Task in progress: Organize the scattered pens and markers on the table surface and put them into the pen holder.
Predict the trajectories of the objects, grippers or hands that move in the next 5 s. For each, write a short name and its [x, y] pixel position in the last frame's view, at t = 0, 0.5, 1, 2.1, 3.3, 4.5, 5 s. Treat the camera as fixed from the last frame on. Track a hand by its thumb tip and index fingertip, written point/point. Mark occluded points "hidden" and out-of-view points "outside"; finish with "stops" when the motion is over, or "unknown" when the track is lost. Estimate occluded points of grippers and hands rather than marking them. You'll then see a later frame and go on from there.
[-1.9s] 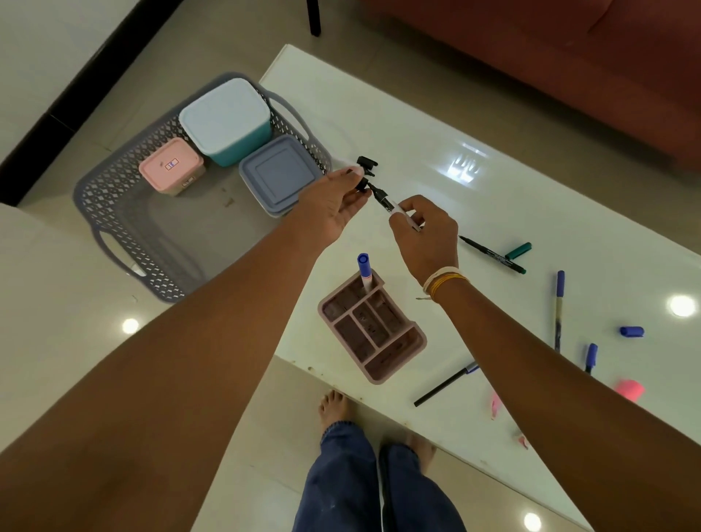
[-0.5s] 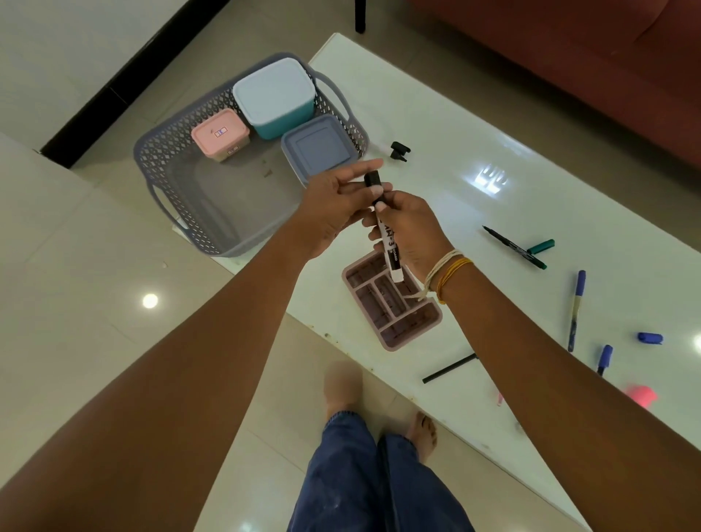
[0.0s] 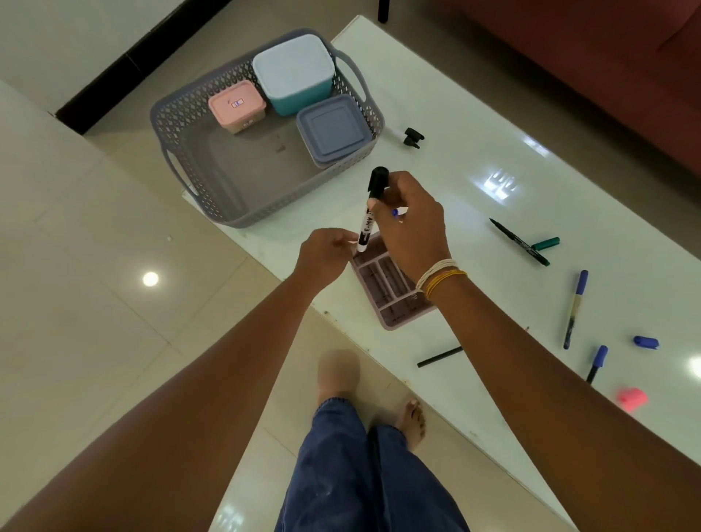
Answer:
black marker with printed white barrel: [369, 217] [374, 241] stops
black marker cap: [378, 181] [373, 235] stops
black marker with plain white barrel: [394, 134] [394, 134] [394, 134] [394, 134] [467, 127] [474, 288] [410, 328]
black marker cap: [414, 135] [414, 135] [414, 135] [414, 133] [509, 129] [502, 250] [440, 292]
left hand: [350, 248]/[358, 241] [353, 257]/[359, 245] [375, 288]/[345, 264] [374, 145]/[386, 138] [474, 129]/[469, 137] [492, 252]/[498, 275] [403, 307]/[420, 313]
right hand: [374, 202]/[376, 188] [374, 243]/[377, 222] [438, 270]/[441, 232] [422, 140]/[421, 131] [516, 121]/[520, 115] [499, 232]/[506, 236] [428, 306]/[440, 282]

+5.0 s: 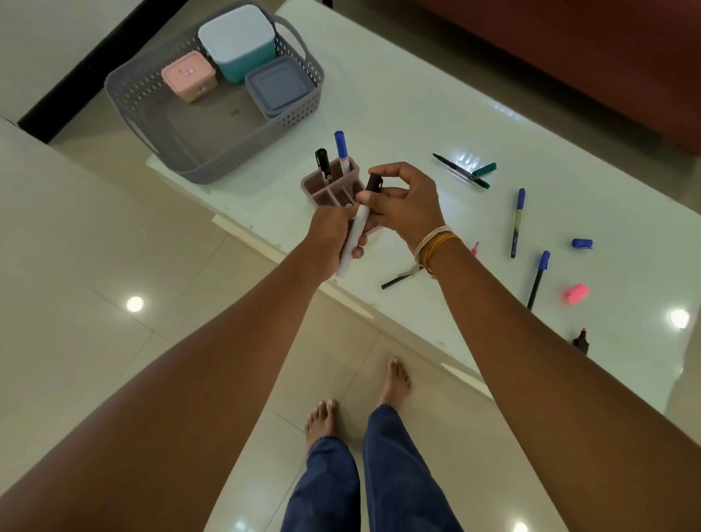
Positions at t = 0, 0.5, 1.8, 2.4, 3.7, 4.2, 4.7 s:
black marker with plain white barrel: [357, 228] [384, 195] [383, 216] stops
black marker cap: [375, 184] [401, 166] [396, 204] stops
pink highlighter with black body: [580, 343] [580, 343] [580, 343] [588, 349] [576, 313] [532, 285] [482, 267]
pink highlighter cap: [576, 293] [576, 293] [576, 293] [576, 293] [616, 306] [571, 273] [497, 255]
left hand: [350, 214]/[365, 215] [334, 234]/[337, 228] [390, 288]/[406, 286] [510, 338]/[522, 337] [598, 324]/[581, 319] [546, 288]/[536, 282] [501, 276]/[496, 272]
right hand: [367, 200]/[373, 176] [391, 171]/[401, 152] [452, 283]/[463, 270] [590, 352]/[581, 338] [616, 311]/[617, 293] [570, 276]/[563, 257] [508, 249]/[492, 236]

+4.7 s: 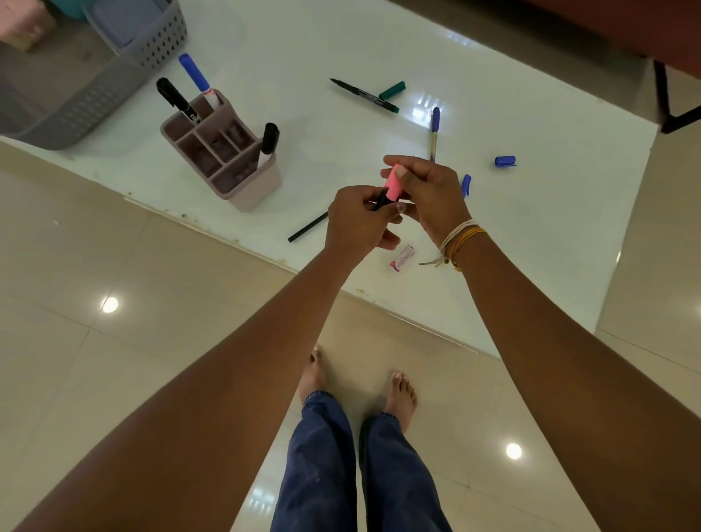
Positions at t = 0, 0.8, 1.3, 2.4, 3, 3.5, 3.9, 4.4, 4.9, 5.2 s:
pink highlighter with black body: [382, 199] [280, 158] [228, 125] [246, 139] stops
pink highlighter cap: [395, 182] [296, 126] [236, 94] [236, 124] stops
small white eraser: [402, 258] [402, 258] [402, 258] [402, 258] [394, 261] [345, 139] [220, 128] [224, 138] [228, 147] [228, 147]
left hand: [398, 205]/[395, 202] [303, 174]/[283, 150] [205, 170]/[188, 177] [309, 208]/[302, 217] [336, 235]/[338, 243] [240, 208]/[245, 210] [209, 174]/[198, 178] [212, 178]/[200, 183] [311, 196]/[308, 203] [366, 210]/[366, 218]
right hand: [403, 173]/[387, 161] [274, 135]/[273, 109] [234, 92]/[231, 83] [393, 181]/[401, 190] [388, 250]/[403, 239] [323, 139]/[329, 117] [215, 111]/[225, 102] [227, 124]/[233, 114] [399, 130]/[391, 144] [501, 184]/[495, 177]

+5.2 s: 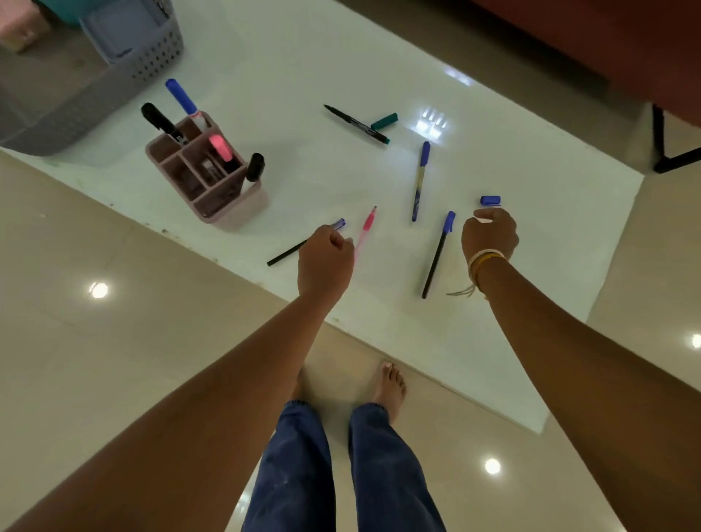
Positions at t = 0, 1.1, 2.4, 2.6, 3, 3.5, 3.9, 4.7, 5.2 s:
short blue cap: [490, 200] [472, 192] hidden hidden [431, 195] stops
thin dark green felt pen: [357, 124] [357, 124] [357, 124] [350, 135] [328, 145] [354, 194] [381, 228] [362, 241] [363, 239]
green pen cap: [384, 122] [384, 122] [371, 131] [365, 148] [355, 175] [389, 176] [403, 194] [396, 211] [382, 219]
left hand: [342, 243]/[341, 251] [358, 241]/[361, 251] [328, 148]/[326, 157] [333, 143]/[333, 156] [335, 140]/[347, 153] [359, 190]/[372, 215] [380, 229]/[391, 243] [359, 242]/[376, 266] [359, 241]/[374, 262]
right hand: [480, 225]/[475, 216] [465, 188]/[461, 192] [371, 130]/[374, 122] [361, 147]/[372, 140] [347, 176]/[359, 173] [381, 168]/[383, 168] [403, 187]/[410, 185] [392, 204]/[389, 202] [384, 213]/[371, 220]

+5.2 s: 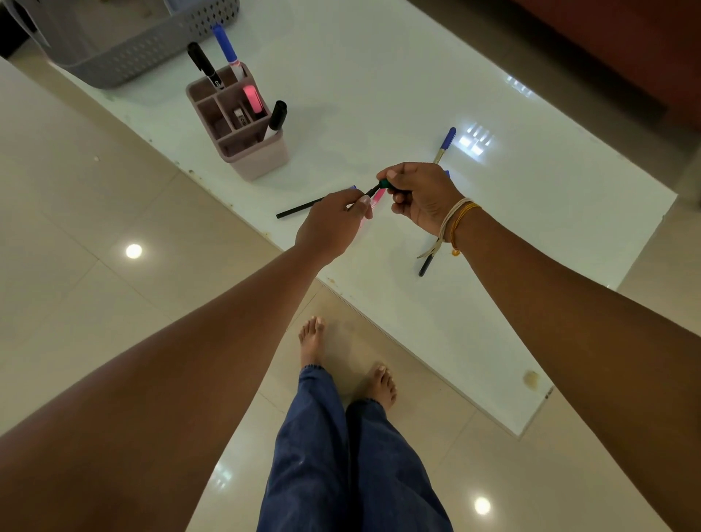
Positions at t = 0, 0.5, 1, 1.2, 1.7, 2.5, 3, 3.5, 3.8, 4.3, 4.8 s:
thin dark green felt pen: [365, 197] [363, 191] [334, 175] [307, 163] [210, 60] [226, 129] stops
green pen cap: [389, 185] [376, 172] [340, 143] [324, 117] [217, 19] [227, 124] stops
black pen with translucent blue cap: [313, 203] [313, 203] [313, 203] [313, 203] [313, 203] [313, 203] [310, 192] [325, 179] [388, 173] [403, 169] [383, 180]
left hand: [361, 197]/[371, 218] [369, 186]/[362, 189] [336, 160]/[337, 168] [306, 146]/[313, 166] [214, 151]/[222, 156] [239, 173]/[242, 177] [305, 203]/[307, 195] [324, 200]/[321, 202] [344, 183]/[347, 193] [370, 223]/[351, 214] [368, 168]/[382, 158]
right hand: [390, 176]/[376, 181] [385, 156]/[382, 151] [339, 134]/[335, 127] [310, 122]/[316, 105] [202, 25]/[205, 12] [276, 83]/[288, 81] [360, 194]/[386, 207] [365, 189]/[373, 198] [396, 168]/[380, 177] [407, 175]/[390, 183] [395, 193]/[380, 195]

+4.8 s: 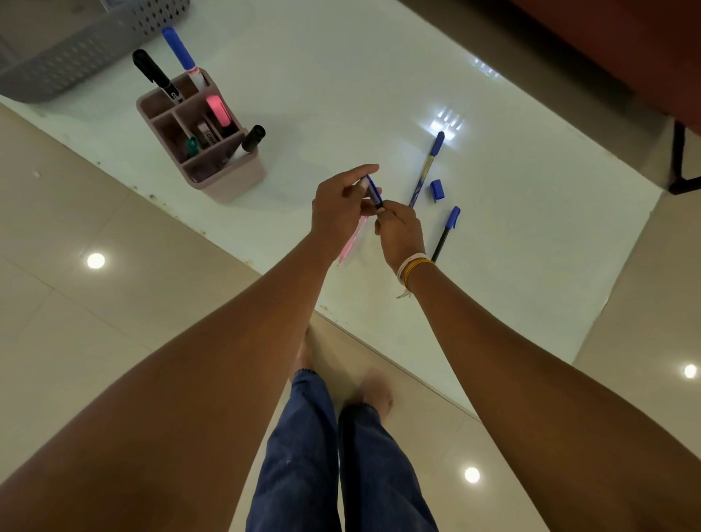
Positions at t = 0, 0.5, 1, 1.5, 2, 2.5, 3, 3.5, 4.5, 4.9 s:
black pen with translucent blue cap: [379, 205] [390, 228] [387, 228] [344, 154] [94, 93] [152, 124] [171, 137] [192, 153] [176, 157] [176, 157]
black pen with solid blue cap: [441, 241] [441, 241] [443, 252] [397, 103] [127, 17] [124, 82] [155, 134] [186, 154] stops
pink pen: [354, 237] [354, 237] [354, 237] [354, 237] [354, 237] [354, 237] [354, 237] [354, 237] [360, 225] [331, 131]
blue and gold pen: [426, 169] [426, 169] [426, 169] [426, 169] [426, 169] [426, 169] [426, 169] [426, 169] [411, 169] [371, 124]
left hand: [357, 186]/[371, 173] [393, 207]/[393, 174] [393, 207]/[393, 183] [324, 123]/[316, 84] [46, 82]/outside [106, 120]/[93, 90] [132, 149]/[135, 105] [158, 158]/[175, 109] [362, 242]/[347, 233] [341, 148]/[344, 133]
right hand: [388, 210]/[371, 212] [388, 214]/[397, 219] [443, 229]/[454, 235] [403, 80]/[429, 57] outside [138, 53]/[136, 23] [168, 131]/[158, 118] [275, 125]/[256, 123] [397, 191]/[408, 197] [359, 173]/[362, 169]

